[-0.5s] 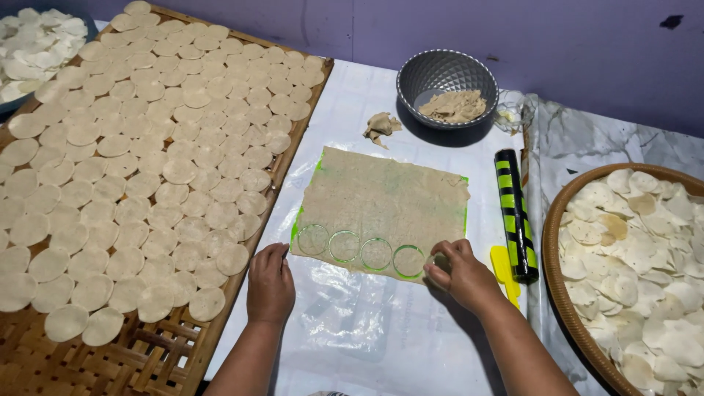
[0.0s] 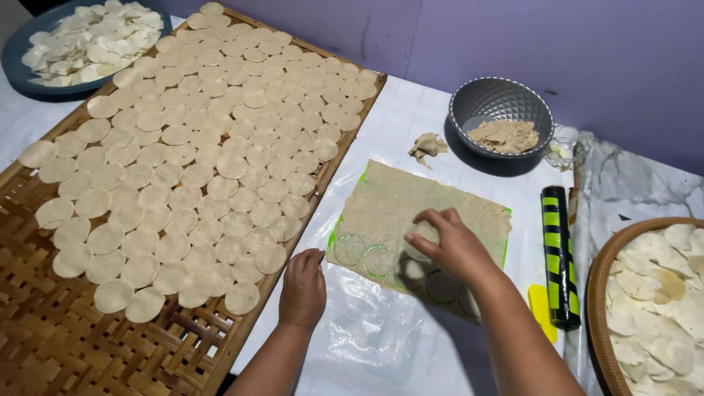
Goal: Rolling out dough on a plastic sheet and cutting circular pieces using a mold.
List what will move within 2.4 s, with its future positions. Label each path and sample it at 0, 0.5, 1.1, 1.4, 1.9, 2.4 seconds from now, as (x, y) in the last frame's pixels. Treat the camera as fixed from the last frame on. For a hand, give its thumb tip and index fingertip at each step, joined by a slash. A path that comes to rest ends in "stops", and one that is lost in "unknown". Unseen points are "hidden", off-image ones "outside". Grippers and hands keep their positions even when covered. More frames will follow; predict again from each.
small round cutter mold: (425, 236) (358, 216) (354, 214) (354, 214) (387, 226) (385, 225)
right hand: (410, 232)/(417, 224) (346, 220)/(353, 207) (345, 218)/(353, 209) (345, 218)/(353, 208) (376, 224)/(384, 214) (375, 228)/(382, 222)

